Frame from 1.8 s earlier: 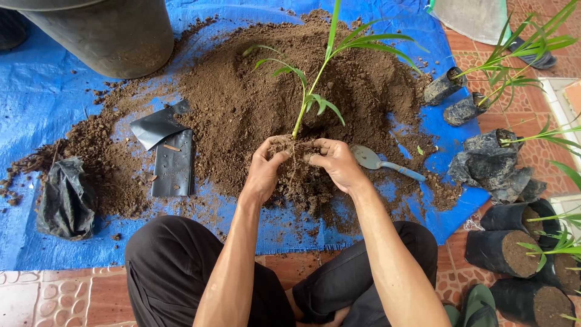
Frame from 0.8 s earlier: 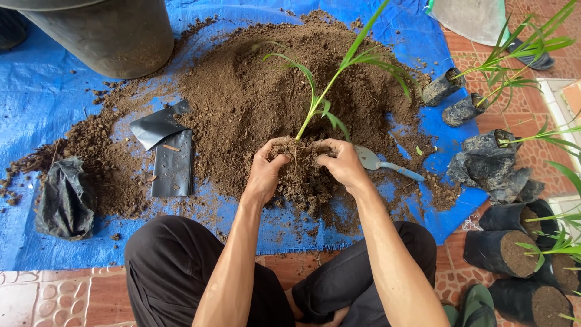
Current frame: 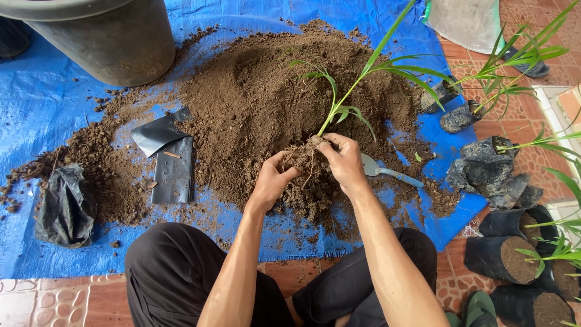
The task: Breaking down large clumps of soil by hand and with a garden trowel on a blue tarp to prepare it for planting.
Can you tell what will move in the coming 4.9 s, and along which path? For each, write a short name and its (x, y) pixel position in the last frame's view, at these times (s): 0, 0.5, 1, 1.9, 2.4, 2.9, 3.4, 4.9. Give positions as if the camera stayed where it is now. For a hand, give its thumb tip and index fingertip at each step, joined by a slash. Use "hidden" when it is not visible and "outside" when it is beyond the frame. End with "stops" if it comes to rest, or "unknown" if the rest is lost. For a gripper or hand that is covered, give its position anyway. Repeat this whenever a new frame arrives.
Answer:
palm seedling with bare root ball: (332, 113) (353, 108) (328, 117) (337, 112) (327, 116) (329, 113) (308, 113) (285, 102)
clumps of brown soil: (307, 194) (307, 194) (307, 194) (307, 194) (307, 194) (307, 194) (307, 194) (297, 183)
left hand: (300, 173)/(299, 156) (289, 171)/(292, 167) (300, 167)/(297, 149) (293, 168)/(296, 165) (301, 172)/(297, 166) (303, 160)/(296, 141) (294, 161)/(292, 144) (273, 150)/(272, 135)
right hand: (316, 143)/(314, 139) (336, 135)/(334, 129) (317, 146)/(314, 146) (323, 144)/(323, 138) (318, 151)/(320, 144) (318, 143)/(320, 138) (310, 155)/(310, 137) (302, 190)/(300, 184)

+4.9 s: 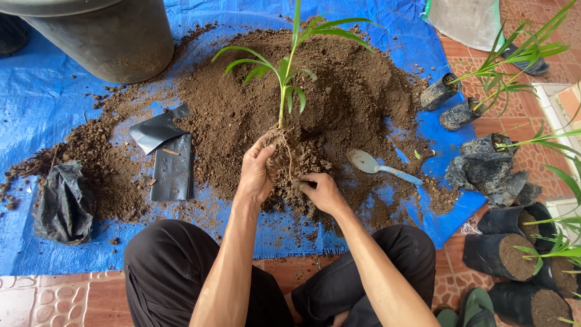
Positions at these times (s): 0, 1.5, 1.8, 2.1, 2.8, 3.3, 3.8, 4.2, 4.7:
palm seedling with bare root ball: (283, 100) (251, 91) (253, 90) (257, 90) (262, 92) (300, 105) (338, 105) (394, 103) (530, 125)
left hand: (272, 149)/(271, 134) (250, 139)/(243, 124) (252, 140)/(246, 124) (254, 141)/(249, 124) (257, 143)/(253, 128) (280, 156)/(280, 139) (290, 164)/(291, 154) (284, 162)/(288, 162) (278, 163)/(276, 161)
right hand: (300, 188)/(299, 182) (308, 188)/(315, 172) (310, 176)/(313, 161) (302, 173)/(300, 164) (305, 162)/(303, 152) (298, 138)/(295, 132) (321, 135)/(320, 129) (370, 128)/(371, 125) (488, 145)/(487, 142)

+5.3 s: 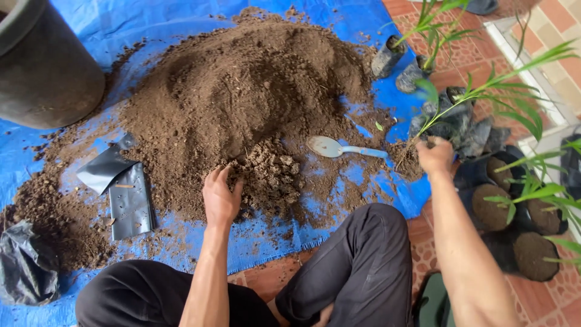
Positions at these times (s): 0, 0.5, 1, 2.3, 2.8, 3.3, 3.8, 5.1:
palm seedling with bare root ball: (449, 109) (419, 121) stops
clumps of brown soil: (268, 176) (262, 174) (265, 181) (250, 186) (256, 180) (253, 186) (252, 184) (268, 173)
left hand: (242, 183)/(229, 168) (249, 185)/(230, 166) (249, 181)/(231, 163) (208, 167)/(194, 158) (230, 169)/(217, 156) (210, 184)/(206, 182) (225, 189)/(212, 182) (259, 174)/(241, 159)
right hand: (419, 140)/(425, 141) (257, 110)/(266, 90) (252, 130)/(255, 111) (234, 160)/(226, 146) (262, 148)/(265, 134) (235, 141)/(241, 122) (250, 165)/(248, 148) (297, 122)/(307, 108)

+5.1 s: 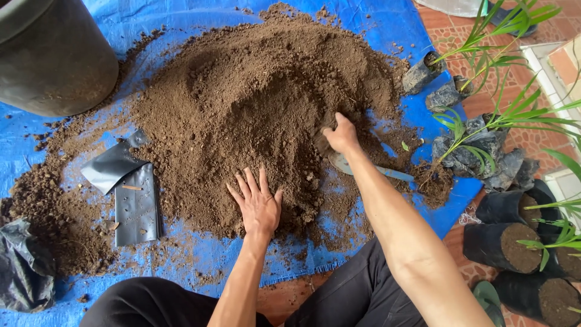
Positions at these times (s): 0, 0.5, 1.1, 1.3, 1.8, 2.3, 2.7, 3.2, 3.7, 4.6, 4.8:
light blue garden trowel: (374, 170) (374, 170) (374, 170) (374, 170) (374, 170) (374, 170) (374, 170) (374, 170) (374, 170) (369, 165) (392, 149)
clumps of brown soil: (289, 186) (275, 173) (265, 171) (265, 164) (268, 169) (267, 168) (268, 166) (277, 165) (279, 174) (298, 194) (298, 194)
left hand: (281, 187)/(261, 169) (255, 171)/(254, 162) (252, 150)/(255, 145) (246, 162)/(246, 152) (255, 158)/(254, 156) (256, 145)/(273, 150) (261, 159)/(269, 155) (274, 158)/(279, 160) (263, 165)/(262, 159) (285, 181)/(263, 158) (285, 180)/(263, 158)
right hand: (324, 132)/(335, 117) (285, 156)/(280, 144) (264, 164)/(257, 151) (281, 157)/(275, 142) (279, 159)/(283, 147) (270, 160)/(270, 146) (270, 161)/(269, 149) (278, 159)/(286, 150) (297, 158)/(301, 158) (378, 175)/(383, 170) (396, 158)/(403, 160)

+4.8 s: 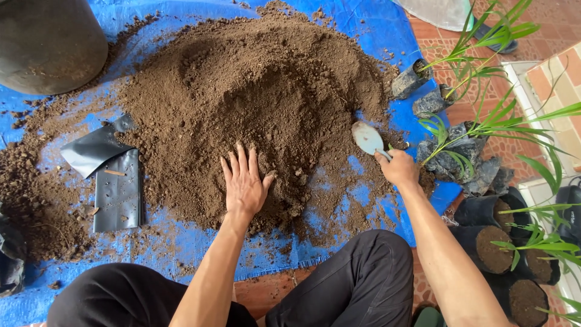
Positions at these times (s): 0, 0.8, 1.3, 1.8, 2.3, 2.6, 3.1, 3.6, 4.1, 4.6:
light blue garden trowel: (375, 147) (325, 169) (312, 182) (342, 214) (316, 216) (301, 212) (299, 211) (292, 193) (308, 133) (350, 98)
clumps of brown soil: (284, 182) (284, 182) (284, 182) (284, 182) (291, 192) (290, 184) (290, 184) (280, 161) (286, 161) (286, 161)
left hand: (272, 172)/(252, 150) (269, 174)/(252, 151) (268, 177)/(248, 157) (279, 191)/(268, 167) (278, 188)/(268, 164) (279, 187)/(267, 164) (272, 179)/(265, 161) (254, 165)/(250, 151) (246, 168)/(228, 152) (254, 169)/(233, 151)
right hand: (379, 156)/(385, 158) (332, 177)/(337, 180) (328, 193)/(329, 184) (363, 216)/(362, 209) (327, 209)/(343, 222) (311, 206)/(318, 216) (309, 204)/(312, 213) (301, 183)/(302, 194) (320, 146)/(325, 142) (357, 115)/(361, 112)

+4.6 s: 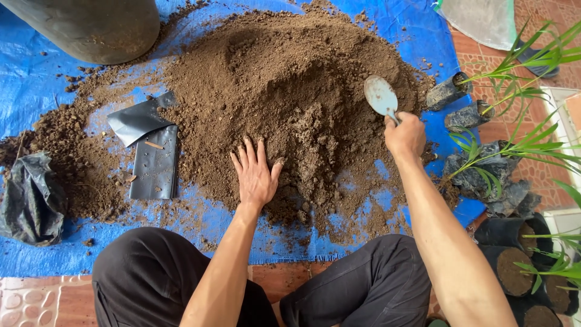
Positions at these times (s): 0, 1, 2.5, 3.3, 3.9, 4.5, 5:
light blue garden trowel: (386, 104) (317, 140) (327, 170) (330, 141) (318, 164) (295, 173) (301, 180)
clumps of brown soil: (310, 154) (289, 162) (302, 172) (300, 174) (288, 174) (280, 171) (281, 176)
left hand: (279, 161)/(260, 141) (255, 152)/(249, 139) (278, 164)/(263, 144) (274, 163)/(262, 144) (222, 138)/(225, 137) (3, 146)/(23, 145) (42, 129)/(49, 130)
right hand: (389, 122)/(393, 120) (332, 161)/(331, 152) (347, 191)/(343, 180) (345, 161)/(344, 159) (335, 194)/(332, 188) (314, 188)/(314, 185) (323, 204)/(321, 190)

